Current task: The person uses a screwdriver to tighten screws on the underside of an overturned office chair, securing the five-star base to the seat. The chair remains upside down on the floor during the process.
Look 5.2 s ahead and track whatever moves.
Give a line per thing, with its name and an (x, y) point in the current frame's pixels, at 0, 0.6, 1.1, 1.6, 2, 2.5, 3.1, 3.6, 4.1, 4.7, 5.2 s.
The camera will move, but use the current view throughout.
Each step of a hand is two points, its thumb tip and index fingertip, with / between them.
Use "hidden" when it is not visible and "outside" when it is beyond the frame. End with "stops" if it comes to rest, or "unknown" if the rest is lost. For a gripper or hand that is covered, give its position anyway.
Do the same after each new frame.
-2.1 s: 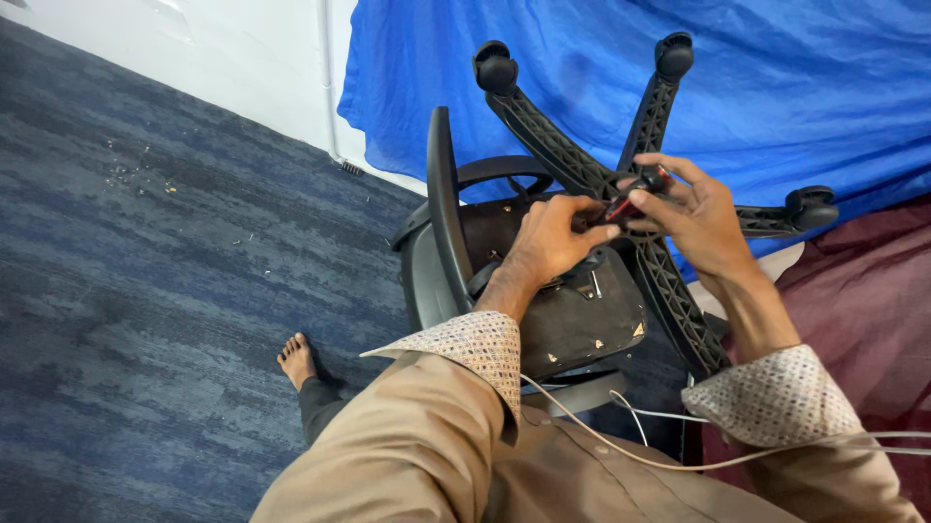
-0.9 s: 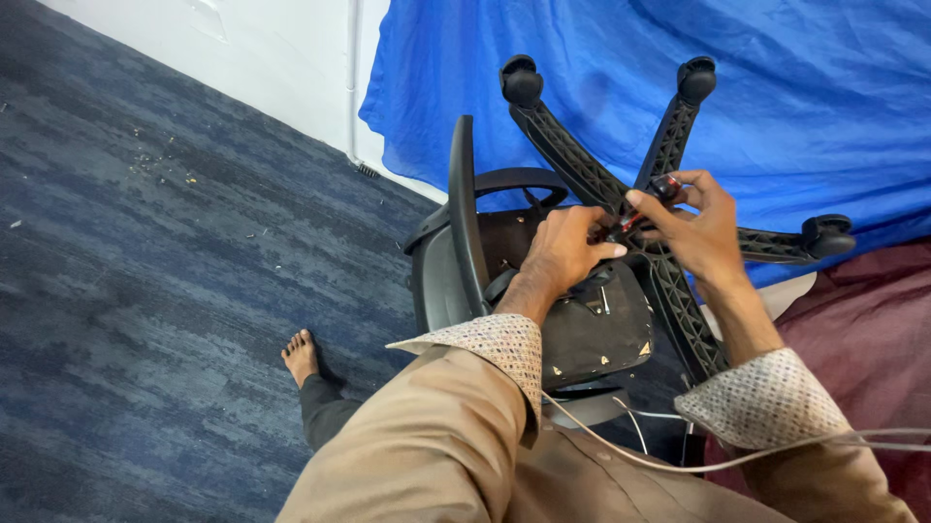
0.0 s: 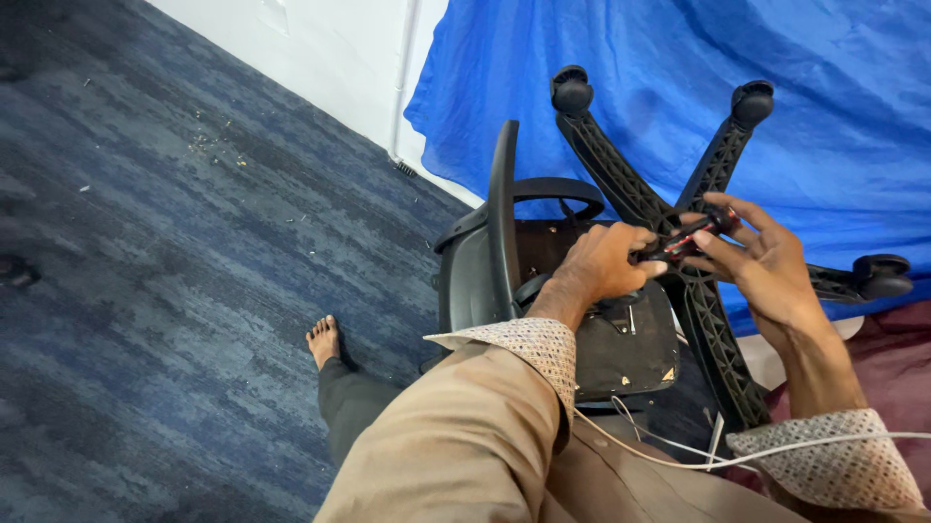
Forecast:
right hand: (704, 237)/(706, 204) (703, 233)/(714, 207) (700, 236)/(709, 210) (701, 241)/(711, 212) (710, 239)/(710, 210) (704, 236)/(711, 200) (696, 229)/(707, 204) (691, 222)/(703, 191) (690, 223)/(697, 200) (674, 218)/(698, 205) (681, 214)/(695, 207)

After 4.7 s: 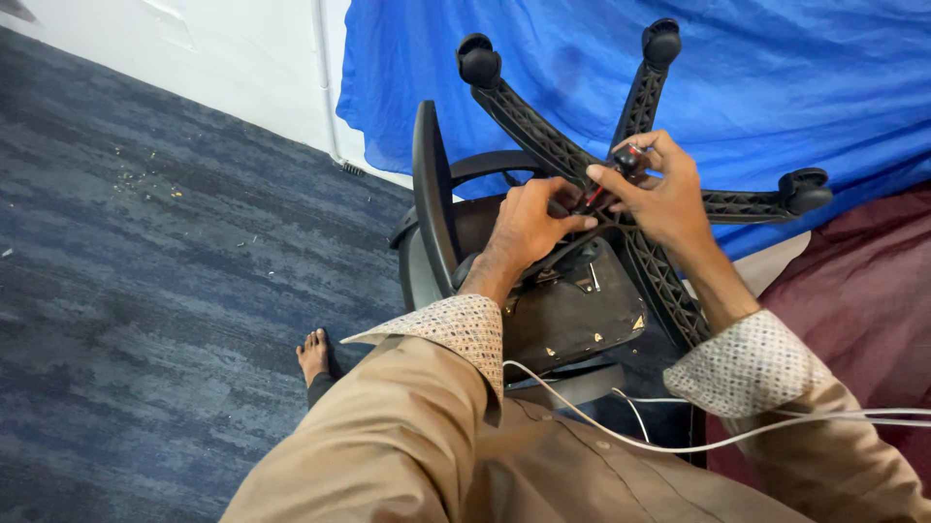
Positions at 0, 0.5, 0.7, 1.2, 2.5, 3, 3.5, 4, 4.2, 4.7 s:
red and black screwdriver: (595, 193) (598, 191) (600, 183) (596, 185) (595, 196) (591, 194) (595, 188) (605, 199) (630, 181) (604, 194)
left hand: (585, 227)/(570, 202) (586, 225)/(572, 196) (584, 210)/(577, 189) (588, 212)/(580, 200) (588, 232)/(572, 206) (588, 224)/(578, 201) (587, 202)/(577, 192) (538, 243)/(537, 230) (539, 255)/(535, 237) (584, 241)/(562, 212)
right hand: (598, 169)/(620, 152) (605, 164)/(618, 155) (618, 152)/(610, 139) (601, 156)/(605, 136) (606, 176)/(616, 156) (603, 177)/(603, 151) (605, 179)/(606, 150) (630, 173)/(629, 146) (663, 146)/(668, 122) (611, 173)/(622, 148)

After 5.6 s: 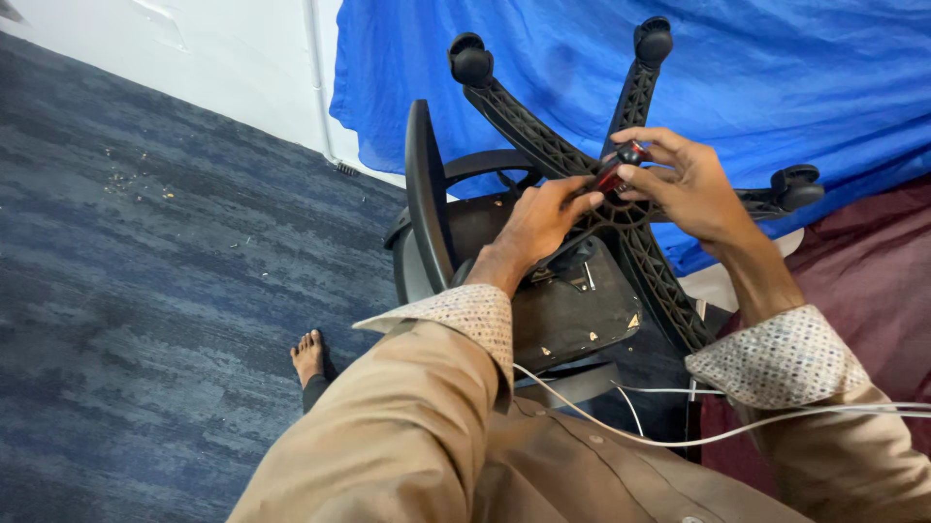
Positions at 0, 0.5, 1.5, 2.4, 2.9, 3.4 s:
red and black screwdriver: (604, 179) (602, 180) (605, 183) (625, 183) stops
left hand: (602, 198)/(595, 181) (598, 206)/(587, 186) (596, 208)/(584, 192) (614, 186)/(592, 178) (620, 217)/(600, 194) (610, 207)/(601, 194)
right hand: (623, 172)/(617, 139) (624, 175)/(619, 142) (628, 165)/(620, 137) (623, 161)/(635, 161) (644, 181)/(630, 151) (637, 177)/(630, 150)

